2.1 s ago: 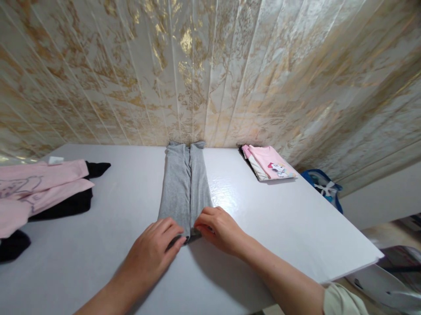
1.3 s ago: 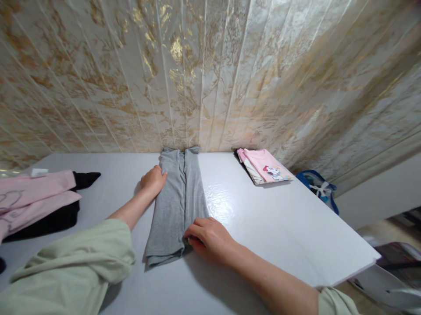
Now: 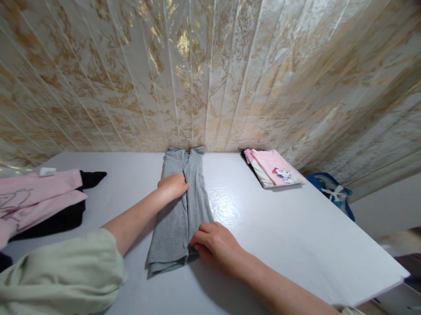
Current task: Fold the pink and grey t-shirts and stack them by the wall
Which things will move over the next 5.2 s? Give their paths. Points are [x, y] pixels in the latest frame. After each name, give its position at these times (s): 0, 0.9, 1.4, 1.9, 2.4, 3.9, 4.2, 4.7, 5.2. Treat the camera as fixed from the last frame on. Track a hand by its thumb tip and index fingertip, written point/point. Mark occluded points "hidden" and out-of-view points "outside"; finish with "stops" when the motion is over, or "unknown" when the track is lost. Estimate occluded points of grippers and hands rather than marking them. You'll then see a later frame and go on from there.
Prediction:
left hand: [189, 182]/[183, 187] [198, 218]/[196, 222] [194, 226]/[191, 227] [193, 227]/[196, 208] [192, 224]/[194, 208] [183, 177]/[181, 177] [176, 173]/[175, 175] [173, 171]/[173, 174] [170, 172]/[171, 175]
right hand: [199, 245]/[192, 248] [206, 230]/[199, 231] [208, 222]/[211, 230] [201, 232]/[198, 213] [202, 225]/[199, 219] [201, 231]/[196, 214] [202, 234]/[195, 220] [178, 175]/[176, 169] [176, 169]/[176, 165]

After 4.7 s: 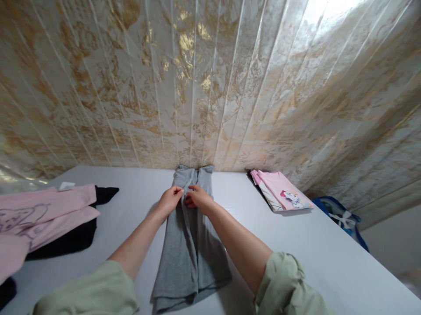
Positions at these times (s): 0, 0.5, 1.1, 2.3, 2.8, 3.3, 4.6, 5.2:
left hand: [185, 190]/[184, 192] [182, 190]/[183, 193] [179, 195]/[184, 194] [181, 193]/[185, 187] [186, 196]/[192, 189] [188, 198]/[191, 191] [197, 198]/[196, 201] [205, 208]/[207, 200]
right hand: [190, 194]/[187, 188] [187, 188]/[187, 183] [192, 187]/[191, 182] [190, 185]/[190, 186] [200, 189]/[195, 187] [198, 190]/[195, 188] [204, 236]/[197, 231] [218, 223]/[213, 219]

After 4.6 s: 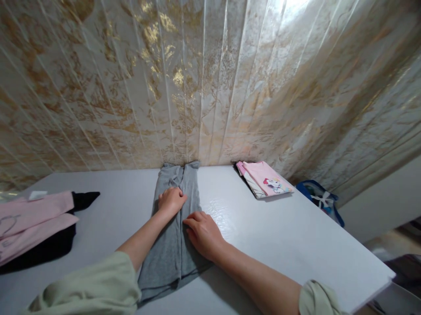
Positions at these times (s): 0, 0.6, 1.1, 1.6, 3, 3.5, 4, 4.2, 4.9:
grey t-shirt: [175, 219] [176, 219] [177, 218] [177, 220] [177, 217] [177, 215] [178, 220] [177, 219] [181, 209]
left hand: [183, 195]/[182, 198] [190, 204]/[193, 196] [196, 202]/[198, 192] [184, 195]/[188, 187] [190, 280]/[190, 270] [187, 266]/[188, 269] [187, 265]/[185, 276] [168, 224]/[172, 223] [180, 194]/[179, 183]
right hand: [189, 230]/[183, 226] [204, 216]/[199, 213] [199, 219]/[197, 218] [195, 221]/[197, 223] [212, 259]/[206, 258] [213, 266]/[205, 264] [213, 261]/[214, 272] [208, 233]/[201, 231] [182, 194]/[185, 184]

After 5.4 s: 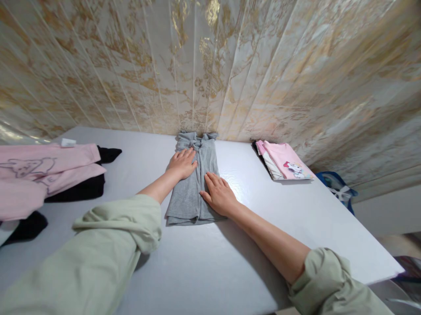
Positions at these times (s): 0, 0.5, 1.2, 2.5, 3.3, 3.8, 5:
left hand: [196, 161]/[195, 152] [162, 214]/[165, 214] [168, 218]/[169, 219] [168, 220]/[169, 215] [166, 222]/[169, 221] [171, 224]/[173, 219] [184, 236]/[182, 231]
right hand: [201, 192]/[204, 175] [194, 225]/[188, 216] [181, 217]/[178, 215] [178, 219]/[175, 213] [197, 213]/[190, 210] [204, 220]/[197, 220] [219, 223]/[214, 219]

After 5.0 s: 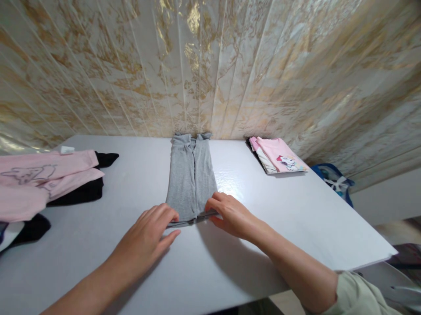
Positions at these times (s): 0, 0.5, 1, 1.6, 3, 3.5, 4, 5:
left hand: [179, 229]/[177, 225] [196, 214]/[198, 216] [199, 219]/[201, 215] [194, 209]/[195, 192] [177, 195]/[177, 196] [202, 220]/[206, 219] [202, 218]/[206, 214] [189, 214]/[196, 221]
right hand: [214, 217]/[209, 213] [221, 211]/[216, 206] [226, 210]/[222, 209] [212, 214]/[209, 214] [213, 194]/[215, 197] [216, 190]/[219, 194] [215, 194]/[217, 196] [204, 220]/[202, 215]

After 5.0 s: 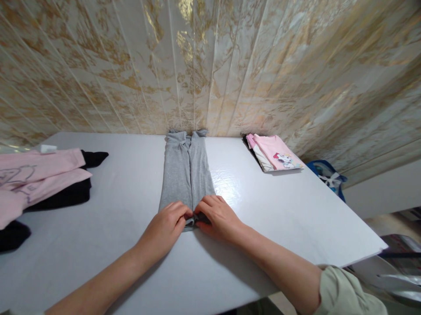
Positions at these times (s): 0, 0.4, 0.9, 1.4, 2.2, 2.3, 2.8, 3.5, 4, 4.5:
left hand: [184, 216]/[191, 223] [184, 216]/[190, 222] [193, 220]/[198, 223] [204, 222]/[204, 220] [205, 210]/[206, 208] [205, 213]/[207, 206] [205, 215]/[209, 208] [190, 189]/[190, 174] [188, 206]/[191, 188] [159, 222]/[167, 215]
right hand: [200, 221]/[197, 216] [202, 220]/[199, 221] [217, 206]/[212, 208] [226, 213]/[223, 211] [218, 209]/[218, 203] [219, 209]/[217, 201] [218, 207]/[213, 199] [201, 185]/[196, 176] [193, 203]/[191, 185] [218, 219]/[207, 206]

